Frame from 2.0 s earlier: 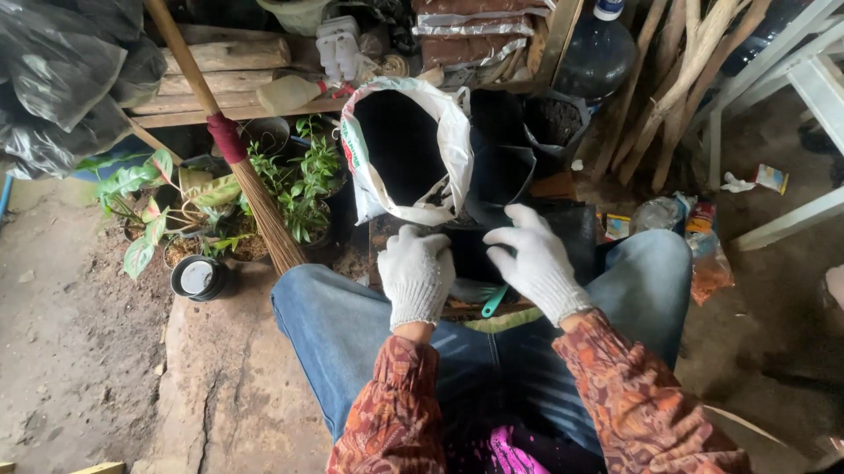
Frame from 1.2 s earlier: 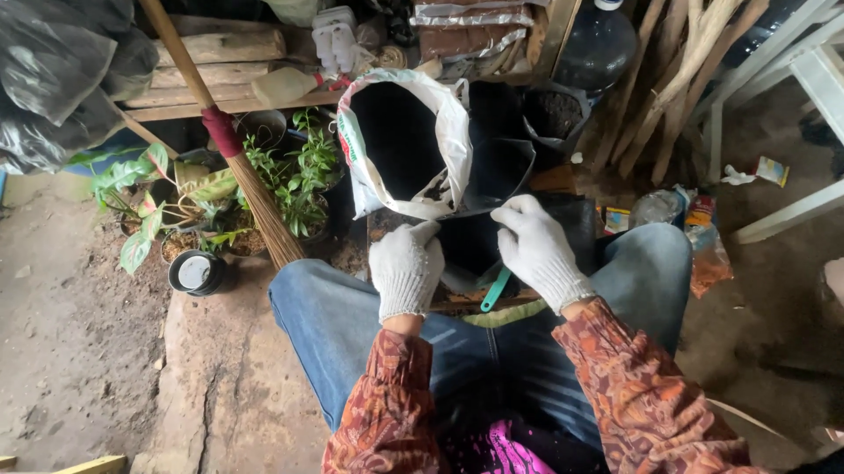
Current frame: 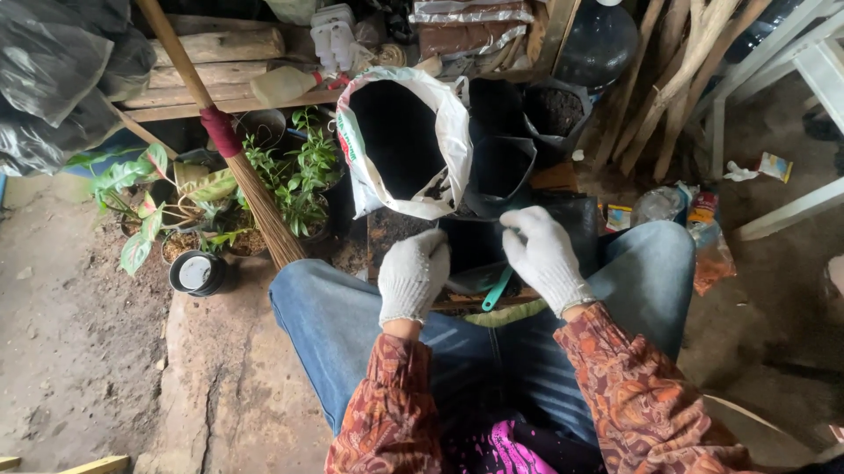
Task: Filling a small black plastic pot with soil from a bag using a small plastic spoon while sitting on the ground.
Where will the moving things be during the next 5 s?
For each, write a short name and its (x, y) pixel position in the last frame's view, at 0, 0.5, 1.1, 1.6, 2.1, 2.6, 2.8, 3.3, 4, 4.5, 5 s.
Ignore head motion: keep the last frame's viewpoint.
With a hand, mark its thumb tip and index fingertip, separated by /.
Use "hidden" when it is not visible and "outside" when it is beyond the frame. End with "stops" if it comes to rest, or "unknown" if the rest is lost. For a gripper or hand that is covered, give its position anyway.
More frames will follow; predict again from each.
green plastic spoon: (509, 269) (509, 269) (509, 269) (510, 268) (509, 259) (510, 256) (511, 258) (510, 254) (510, 248) (528, 248) (516, 236)
left hand: (445, 247)/(453, 242) (411, 234)/(428, 228) (422, 238)/(435, 239) (420, 237)/(434, 239) (423, 236)/(432, 242) (422, 238)/(432, 243) (420, 239)/(434, 241) (418, 241)/(439, 240) (420, 241)/(437, 240) (422, 236)/(438, 235) (437, 239)/(441, 226)
right hand: (510, 234)/(500, 220) (528, 235)/(518, 226) (513, 265)/(521, 262) (518, 263)/(510, 265) (522, 261)/(508, 255) (520, 263)/(507, 241) (515, 263)/(510, 242) (514, 243)/(520, 229) (511, 241)/(518, 235) (515, 237)/(525, 232) (518, 230)/(519, 221)

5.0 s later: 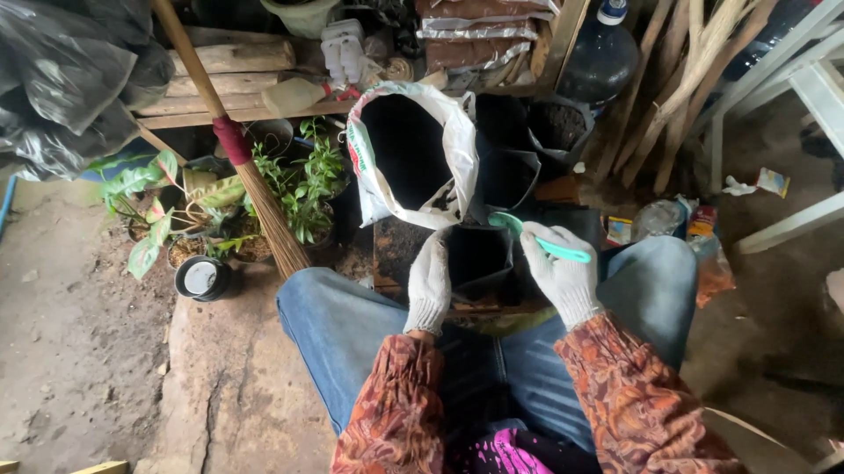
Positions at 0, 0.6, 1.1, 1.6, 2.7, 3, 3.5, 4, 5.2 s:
green plastic spoon: (537, 238) (543, 219) (516, 183) (456, 152) (445, 128) (431, 103) (453, 157) (437, 151) (463, 166)
left hand: (446, 244)/(449, 231) (429, 229)/(438, 232) (416, 200)/(364, 180) (409, 182)/(356, 151) (385, 170)/(359, 126) (383, 156)/(356, 123) (384, 162)/(358, 129) (387, 136)/(365, 143) (395, 153)/(377, 151)
right hand: (525, 237)/(526, 228) (528, 214)/(524, 204) (505, 181)/(499, 164) (444, 156)/(442, 142) (428, 121)/(428, 133) (415, 105)/(411, 97) (447, 165)/(437, 150) (428, 147)/(422, 148) (476, 147)/(472, 156)

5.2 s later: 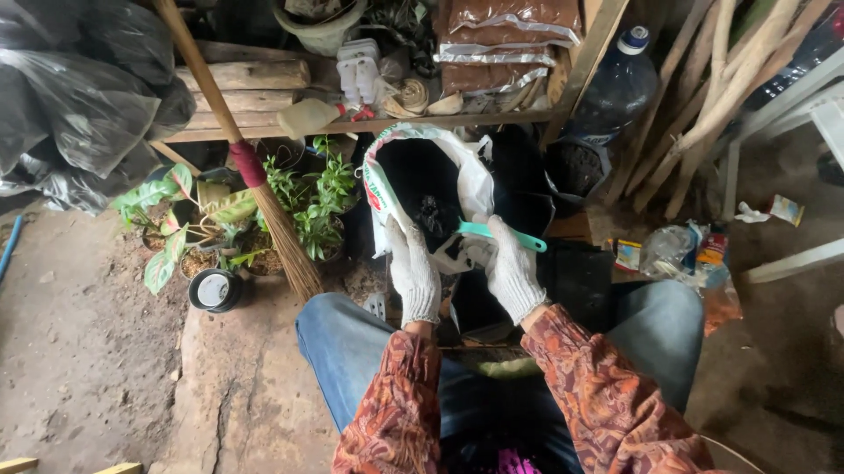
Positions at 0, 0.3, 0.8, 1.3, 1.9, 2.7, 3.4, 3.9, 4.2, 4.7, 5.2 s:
green plastic spoon: (479, 230) (488, 235) (499, 262) (522, 283) (530, 309) (532, 315) (538, 312) stops
left hand: (411, 226)/(392, 217) (415, 238)/(399, 222) (413, 272)/(413, 254) (432, 300)/(442, 290) (442, 314)/(452, 302) stops
right hand: (492, 215)/(487, 219) (507, 222)/(491, 219) (516, 247)/(505, 244) (542, 268)/(528, 268) (550, 294)/(537, 295) (569, 298)/(543, 299) (570, 302)/(550, 302) (568, 306)/(550, 304) stops

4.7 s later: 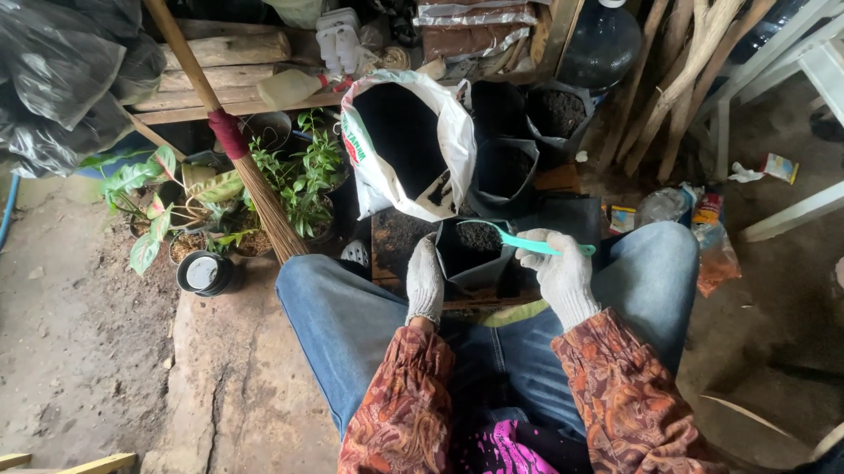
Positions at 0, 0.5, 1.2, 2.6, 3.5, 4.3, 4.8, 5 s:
green plastic spoon: (522, 242) (522, 244) (522, 242) (501, 234) (508, 240) (503, 230) (518, 245) (517, 247)
right hand: (552, 236)/(535, 234) (547, 240)/(531, 236) (551, 241)/(535, 236) (488, 236)/(483, 236) (495, 249)/(490, 236) (487, 224)/(490, 233) (521, 224)/(514, 234) (511, 225)/(511, 231)

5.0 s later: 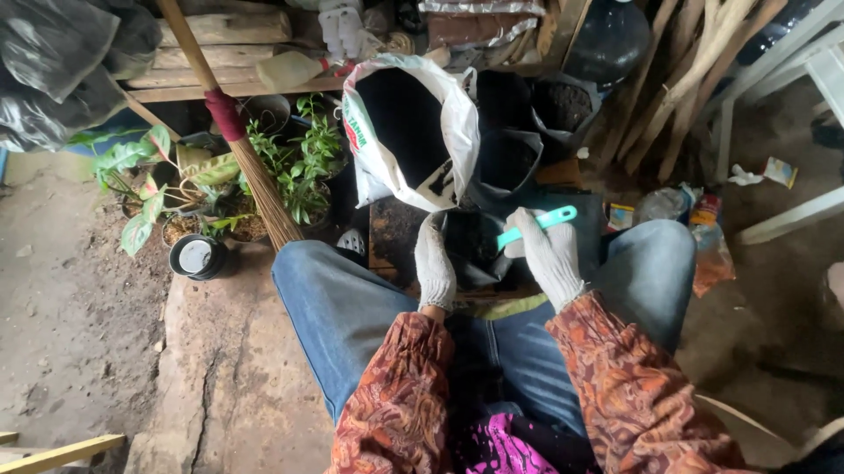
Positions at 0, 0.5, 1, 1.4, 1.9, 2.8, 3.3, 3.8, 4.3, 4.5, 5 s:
green plastic spoon: (518, 233) (515, 222) (507, 230) (516, 229) (515, 230) (505, 222) (510, 228) (512, 235) (494, 243) (499, 235) (507, 242)
left hand: (436, 222)/(443, 208) (458, 228)/(447, 209) (441, 219)/(448, 206) (450, 235)/(438, 224) (454, 229)/(445, 208) (446, 229)/(436, 217) (444, 231)/(447, 221) (448, 226)/(451, 217) (443, 221)/(445, 219) stops
right hand: (514, 210)/(513, 218) (504, 230)/(497, 222) (491, 237)/(495, 224) (510, 233)/(509, 224) (493, 239)/(502, 221) (493, 227)/(488, 218) (507, 205)/(500, 215) (510, 210)/(503, 217) (482, 258)/(469, 247) (493, 251)/(479, 241) (504, 251)/(490, 235)

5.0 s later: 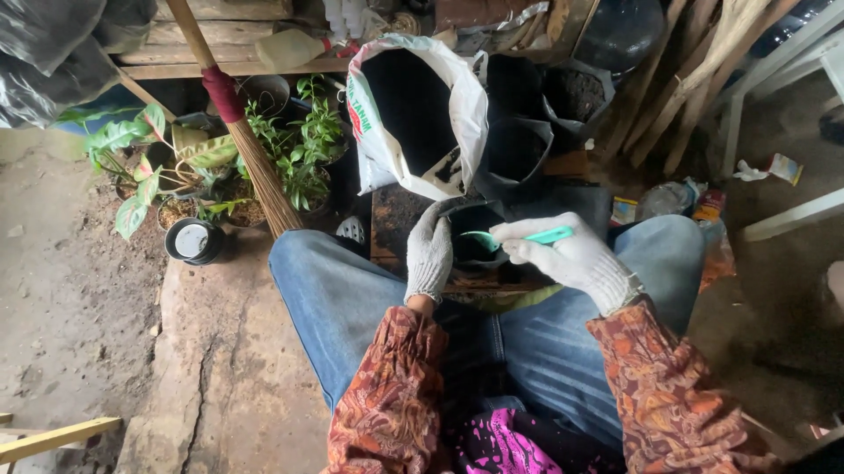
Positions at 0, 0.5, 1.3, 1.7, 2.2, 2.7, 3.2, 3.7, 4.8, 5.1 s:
green plastic spoon: (516, 240) (511, 224) (508, 226) (513, 229) (519, 223) (518, 225) (514, 223) (514, 223) (527, 222) (534, 215)
left hand: (446, 219)/(455, 201) (444, 212)/(449, 202) (430, 212)/(445, 216) (442, 212)/(446, 206) (436, 212)/(445, 210) (427, 214)/(446, 213) (429, 214)/(448, 214) (447, 212)/(444, 200) (446, 236)/(429, 193) (448, 231)/(428, 192)
right hand: (512, 249)/(498, 232) (502, 235)/(490, 222) (509, 204)/(496, 217) (533, 199)/(509, 214) (533, 194)/(511, 211) (503, 214)/(498, 213) (496, 218)/(496, 214) (496, 220)/(491, 213) (509, 229)/(501, 214) (510, 215)/(509, 202)

